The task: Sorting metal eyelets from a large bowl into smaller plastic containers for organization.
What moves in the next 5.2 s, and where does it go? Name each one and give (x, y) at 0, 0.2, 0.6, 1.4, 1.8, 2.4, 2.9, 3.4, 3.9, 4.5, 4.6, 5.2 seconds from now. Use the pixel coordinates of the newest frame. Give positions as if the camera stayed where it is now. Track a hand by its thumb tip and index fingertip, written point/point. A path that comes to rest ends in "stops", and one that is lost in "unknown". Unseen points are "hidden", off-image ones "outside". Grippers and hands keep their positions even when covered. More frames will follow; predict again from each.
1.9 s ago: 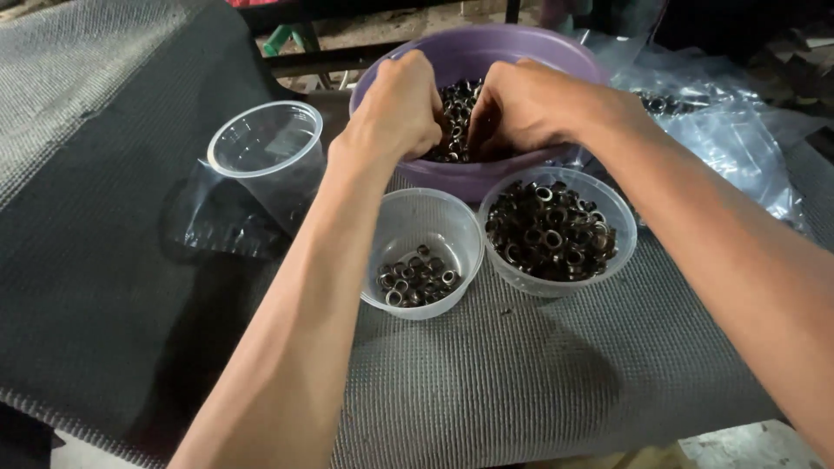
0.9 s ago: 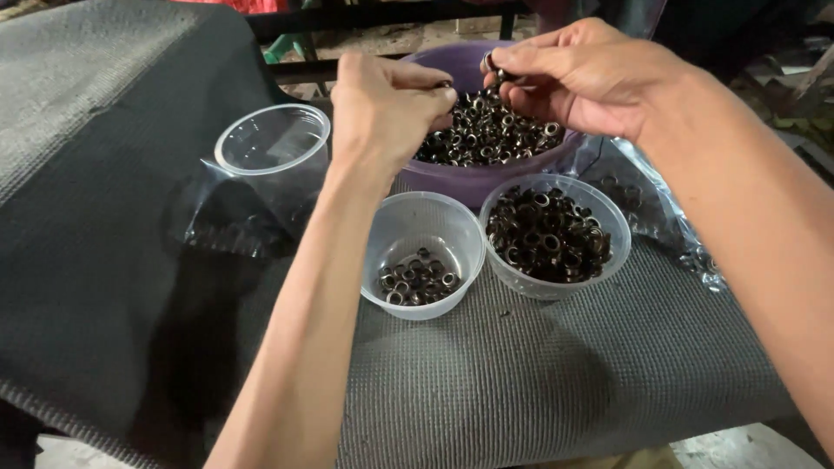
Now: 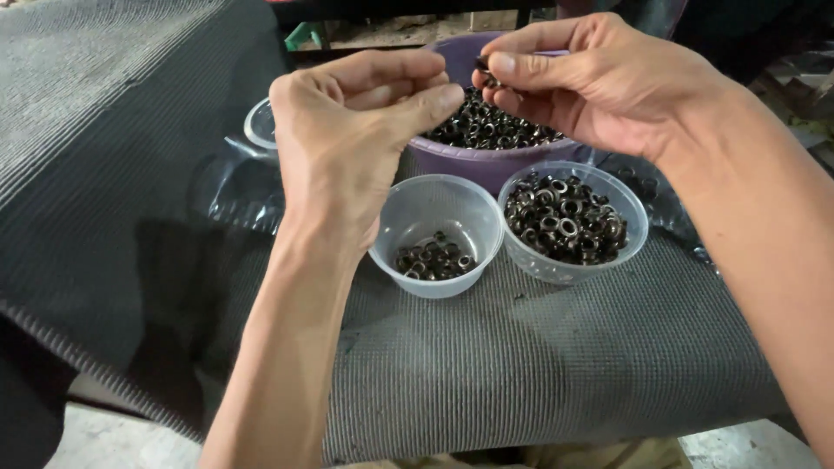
small bunch of dark metal eyelets: (486, 72) (473, 107) (476, 132) hidden hidden hidden hidden hidden hidden hidden hidden hidden
dark metal eyelet: hidden hidden hidden hidden hidden hidden hidden (510, 59) (511, 58) (539, 38) (562, 1) (475, 124)
dark metal eyelet: hidden hidden hidden hidden hidden hidden hidden hidden (483, 49) (465, 116) (461, 128) (430, 141)
left hand: (468, 95)/(441, 61) (479, 162)/(445, 123) (447, 162)/(435, 137) (404, 178)/(423, 181) (424, 181)/(416, 177) (438, 147)/(447, 108) (462, 150)/(454, 96) (470, 88)/(472, 81) (485, 55)/(485, 46) (468, 79)/(479, 68) (464, 127)/(472, 112) (434, 150)/(421, 104)
right hand: (499, 71)/(481, 55) (490, 109)/(479, 90) (471, 154)/(459, 130) (442, 149)/(426, 92) (448, 182)/(425, 139) (517, 142)/(468, 150) (487, 144)/(475, 138) (511, 69)/(506, 67) (506, 73)/(505, 67) (537, 54)/(530, 50) (564, 24)/(554, 14) (473, 140)/(467, 129)

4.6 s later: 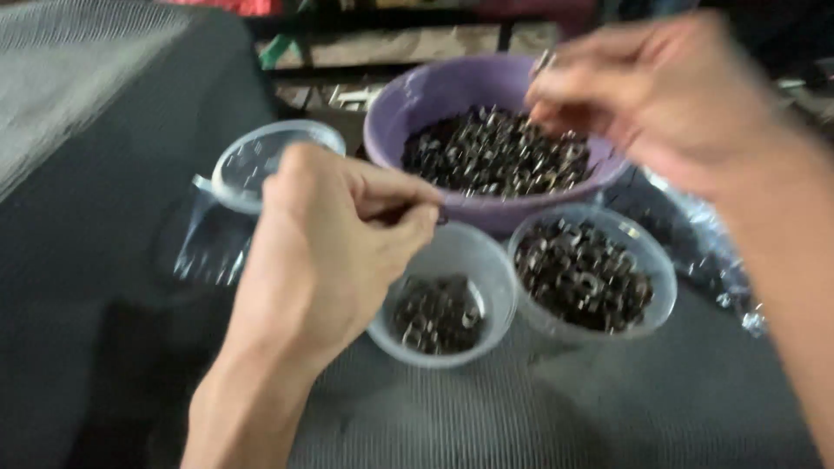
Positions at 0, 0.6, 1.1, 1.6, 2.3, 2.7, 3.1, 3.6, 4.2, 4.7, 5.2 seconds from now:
tall clear plastic cup: (257, 175) (257, 175) (257, 175) (257, 175) (257, 175) (257, 175) (257, 175) (257, 175) (257, 175) (257, 175) (291, 232)
dark metal eyelet: (543, 63) (456, 215) (438, 231) hidden hidden hidden hidden hidden hidden hidden hidden
dark metal eyelet: (439, 216) (403, 240) (393, 259) (375, 260) (390, 266) (400, 261) (401, 260) (413, 260) (374, 312) hidden hidden
dark metal eyelet: hidden hidden hidden hidden hidden hidden hidden (444, 275) (422, 272) (426, 271) (433, 266)
left hand: (442, 216)/(451, 196) (409, 258)/(390, 191) (384, 258)/(376, 204) (364, 263)/(359, 220) (382, 264)/(331, 203) (389, 263)/(362, 194) (384, 260)/(332, 198) (399, 243)/(331, 220) (360, 282)/(334, 270) (286, 190)/(272, 170) (332, 221)/(161, 117)
right hand: (546, 87)/(535, 75) (455, 234)/(446, 219) (439, 251)/(428, 233) (415, 261)/(396, 239) (401, 270)/(373, 260) (413, 263)/(390, 263) (417, 260)/(387, 260) (429, 248)/(402, 260) (415, 259)/(401, 262) (417, 263)/(405, 266) (425, 257)/(413, 259)

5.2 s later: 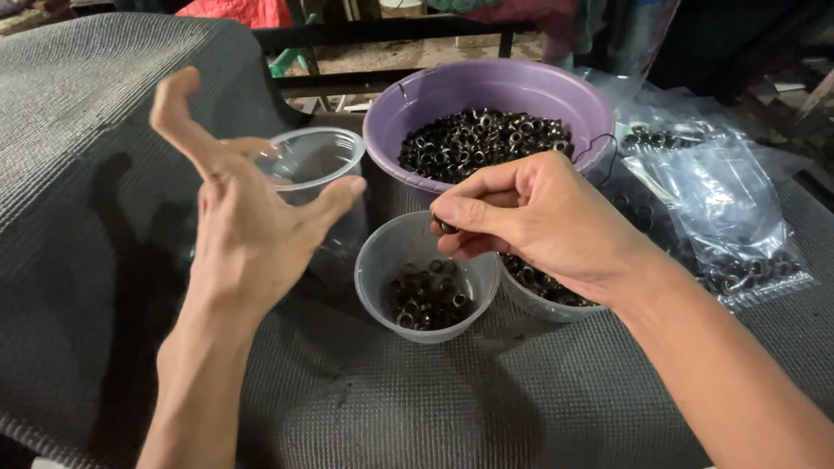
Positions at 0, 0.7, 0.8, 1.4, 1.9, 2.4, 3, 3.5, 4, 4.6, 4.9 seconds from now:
tall clear plastic cup: (319, 195) (297, 179) (295, 177) (293, 184) stops
dark metal eyelet: (444, 224) (438, 222) (437, 222) (425, 213) (432, 211) (463, 198) hidden hidden hidden hidden hidden
dark metal eyelet: hidden hidden hidden hidden (424, 215) (393, 216) hidden hidden hidden hidden hidden
left hand: (355, 186)/(216, 87) (341, 219)/(288, 184) (339, 213)/(285, 188) (305, 251)/(322, 230) (427, 218)/(419, 200) (417, 226)/(404, 211) (422, 252)/(412, 210) (447, 156)/(476, 159) (449, 172)/(459, 138) (477, 126)/(474, 125) (472, 101)/(474, 108)
right hand: (436, 215)/(426, 219) (431, 216)/(421, 220) (428, 215)/(418, 217) (428, 226)/(420, 209) (436, 216)/(430, 198) (449, 219)/(451, 197) (448, 218)/(449, 195) (493, 176)/(486, 155) (491, 186)/(490, 181) (496, 129)/(490, 129) (481, 114)/(476, 115)

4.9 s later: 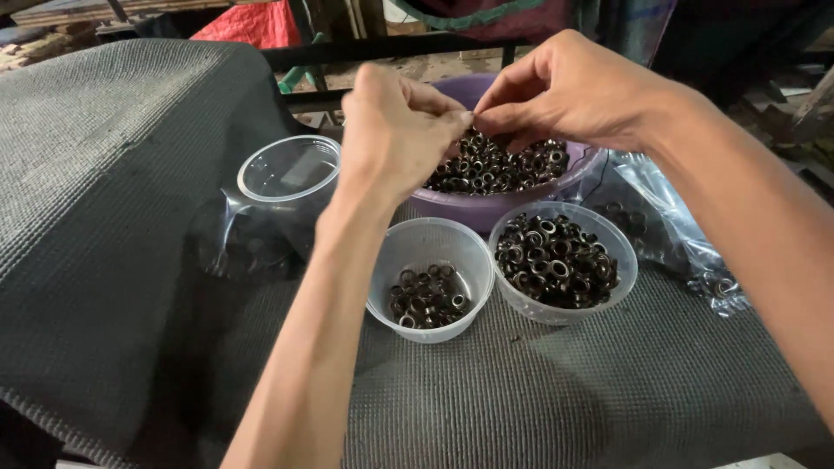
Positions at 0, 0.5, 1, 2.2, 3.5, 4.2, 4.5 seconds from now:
dark metal eyelet: (472, 121) (482, 135) hidden hidden hidden hidden hidden
left hand: (465, 118)/(468, 123) (479, 143)/(465, 140) (461, 159)/(467, 151) (385, 220)/(417, 245) (474, 147)/(462, 153) (463, 128)/(446, 153) (484, 142)/(478, 150)
right hand: (475, 129)/(470, 129) (494, 131)/(489, 125) (492, 146)/(488, 140) (488, 183)/(481, 177) (499, 142)/(502, 149) (505, 174)/(503, 177) (506, 139)/(504, 147)

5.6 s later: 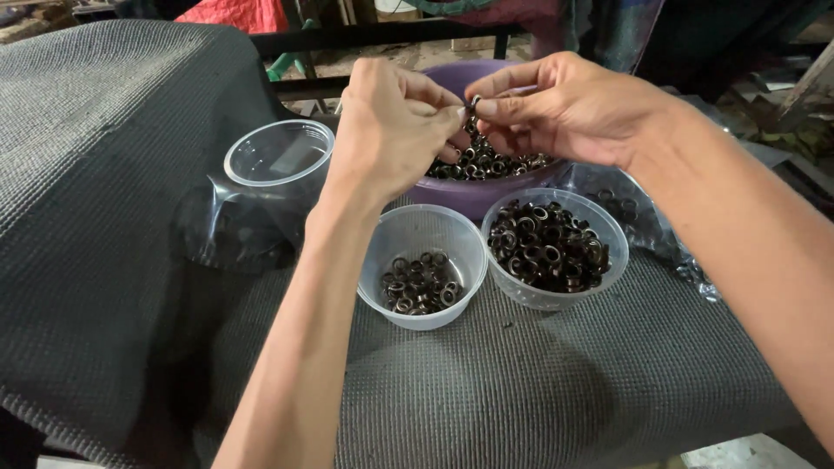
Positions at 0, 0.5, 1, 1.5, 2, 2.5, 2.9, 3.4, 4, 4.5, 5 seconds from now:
left hand: (464, 111)/(470, 129) (439, 118)/(445, 140) (268, 139)/(257, 145) (333, 108)/(327, 116) (396, 140)/(394, 156) (389, 140)/(396, 158) (447, 151)/(459, 149) (422, 173)/(450, 173) (421, 169)/(451, 174) (425, 168)/(436, 168) (431, 162)/(447, 161)
right hand: (484, 111)/(471, 100) (488, 110)/(480, 105) (454, 144)/(443, 144) (450, 121)/(454, 119) (383, 275)/(433, 275) (419, 254)/(425, 271) (504, 136)/(504, 143) (454, 215)/(454, 231) (450, 244)/(423, 258) (352, 60)/(347, 58) (416, 304)/(409, 295)

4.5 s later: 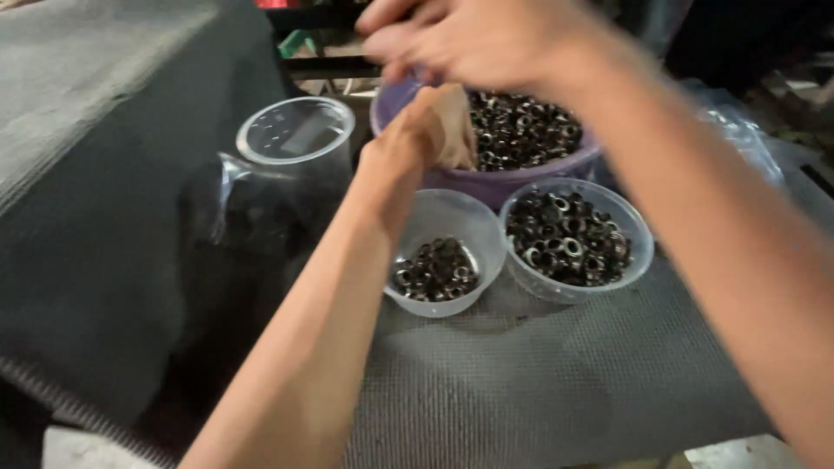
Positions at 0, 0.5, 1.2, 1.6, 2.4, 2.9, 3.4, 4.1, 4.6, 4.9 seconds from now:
left hand: (436, 156)/(448, 156) (443, 150)/(459, 150) (448, 168)/(459, 160) (436, 159)/(452, 163) (448, 140)/(449, 139) (449, 142)/(459, 143) (465, 143)/(470, 149) (465, 145)/(473, 148) (454, 139)/(473, 144) (457, 145)/(470, 149)
right hand: (368, 39)/(361, 37) (426, 294)/(419, 285) (413, 300)/(412, 281) (448, 248)/(464, 262) (344, 108)/(344, 99) (459, 171)/(450, 183) (432, 272)/(428, 273) (449, 278)/(437, 278) (440, 262)/(433, 256) (459, 246)/(456, 252)

